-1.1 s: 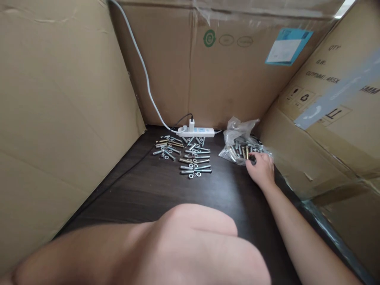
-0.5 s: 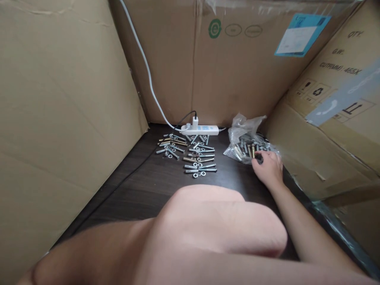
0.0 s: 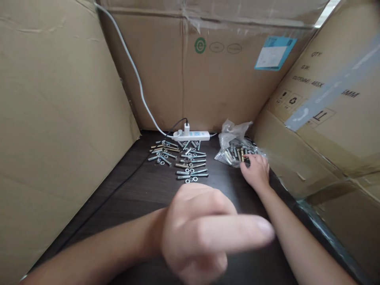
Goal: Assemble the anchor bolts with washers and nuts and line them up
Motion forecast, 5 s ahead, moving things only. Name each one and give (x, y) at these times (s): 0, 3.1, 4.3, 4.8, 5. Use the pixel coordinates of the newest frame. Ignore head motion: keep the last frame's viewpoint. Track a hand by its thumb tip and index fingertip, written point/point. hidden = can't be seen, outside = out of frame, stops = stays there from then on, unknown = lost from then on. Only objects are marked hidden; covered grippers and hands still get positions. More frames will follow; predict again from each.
right hand: (244, 163)/(244, 157) (233, 175)/(234, 179) stops

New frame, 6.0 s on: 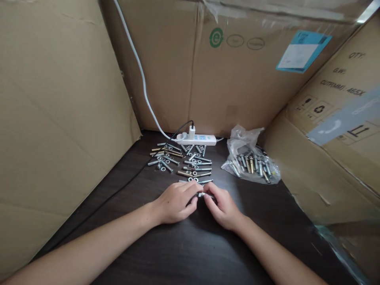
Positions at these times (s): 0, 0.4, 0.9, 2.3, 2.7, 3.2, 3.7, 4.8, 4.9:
silver anchor bolt: (206, 196) (207, 196) (209, 199) stops
silver expansion sleeve: hidden (208, 196) (210, 200) stops
left hand: (195, 200)/(201, 197) (196, 200)/(202, 195) (200, 203)/(202, 200) (199, 202)/(202, 200) (199, 199)/(199, 201) (198, 205)/(201, 202) (200, 201)/(196, 206) (198, 198)/(199, 198) (198, 202)/(200, 200)
right hand: (205, 197)/(205, 199) (203, 200)/(200, 199) (204, 205)/(202, 202) stops

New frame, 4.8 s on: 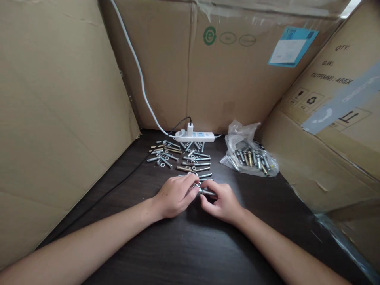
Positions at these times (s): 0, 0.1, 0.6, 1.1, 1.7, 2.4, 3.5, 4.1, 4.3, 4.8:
left hand: (197, 189)/(197, 190) (197, 193)/(199, 191) (196, 196)/(199, 193) (195, 193)/(199, 191) (198, 195)/(199, 193) (195, 197)/(200, 193) (195, 197)/(200, 194) (195, 197)/(199, 193) (195, 197)/(193, 198) (193, 196)/(199, 194)

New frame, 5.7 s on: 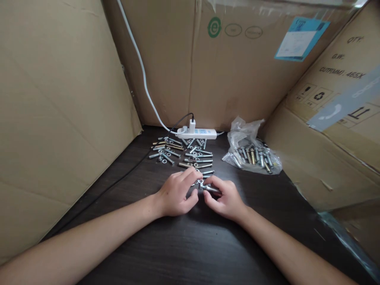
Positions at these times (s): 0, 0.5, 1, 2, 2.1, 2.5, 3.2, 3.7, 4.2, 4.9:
silver hex nut with washer: (201, 186) (201, 187) (200, 186) (200, 187) (199, 185) (198, 183) (194, 188) (195, 188) (194, 189) hidden
left hand: (195, 192)/(202, 184) (197, 194)/(199, 191) (195, 194)/(202, 186) (201, 192)/(195, 195) (200, 190)/(193, 194) (198, 185)/(198, 188) (200, 182)/(199, 185) (201, 181)/(199, 185) (201, 183)/(199, 185) (201, 189)/(202, 187)
right hand: (205, 194)/(205, 191) (205, 195)/(203, 191) (205, 194)/(204, 191) (205, 195)/(203, 192) (205, 195)/(204, 192) (207, 190)/(204, 185) (202, 193)/(196, 181) (203, 192)/(198, 183) (203, 190)/(197, 180) (205, 191)/(203, 185)

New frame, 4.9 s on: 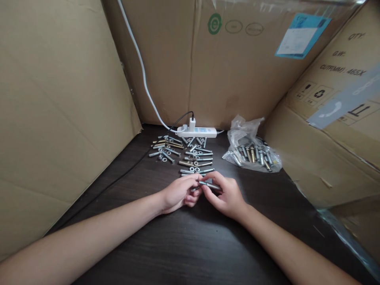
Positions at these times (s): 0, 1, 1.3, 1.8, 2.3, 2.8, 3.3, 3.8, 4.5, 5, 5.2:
silver anchor bolt: (210, 185) (208, 184) (211, 186) (224, 173) (231, 160) (233, 160) (234, 160) (234, 162) stops
silver expansion sleeve: (211, 186) (208, 184) (209, 185) (205, 181) (218, 155) (221, 160) (218, 159) stops
silver hex nut with washer: hidden hidden hidden (192, 179) hidden hidden hidden hidden (228, 164) stops
left hand: (201, 187)/(202, 185) (203, 177)/(197, 183) (206, 181)/(203, 186) (198, 179)/(196, 181) (219, 156)/(215, 155) (220, 160)/(215, 159) (232, 176)/(232, 174) (232, 168)/(234, 165) unknown
right hand: (205, 188)/(203, 183) (203, 187)/(196, 180) (202, 189)/(200, 178) (222, 174)/(222, 176) (235, 164)/(234, 164) (235, 162)/(236, 162) (241, 160)/(236, 157) (241, 158)/(235, 155) (257, 155)/(254, 154) stops

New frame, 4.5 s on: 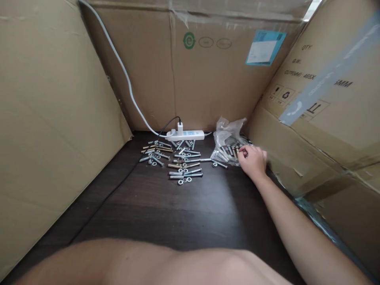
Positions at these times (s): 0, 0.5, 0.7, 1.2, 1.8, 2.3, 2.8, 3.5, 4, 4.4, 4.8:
silver anchor bolt with sleeve and nut: hidden hidden hidden hidden (248, 150) (252, 151) (259, 149) (202, 181) (198, 182) (198, 184) (198, 186)
right hand: (242, 154)/(240, 153) (243, 154)/(241, 154) (245, 153)/(243, 153) (247, 153)/(246, 153) (245, 151)/(244, 146) (250, 149)/(249, 148) (251, 147)/(253, 146) (210, 173)/(213, 176) (203, 181)/(199, 179) (197, 187)/(194, 185) (196, 188)/(194, 187)

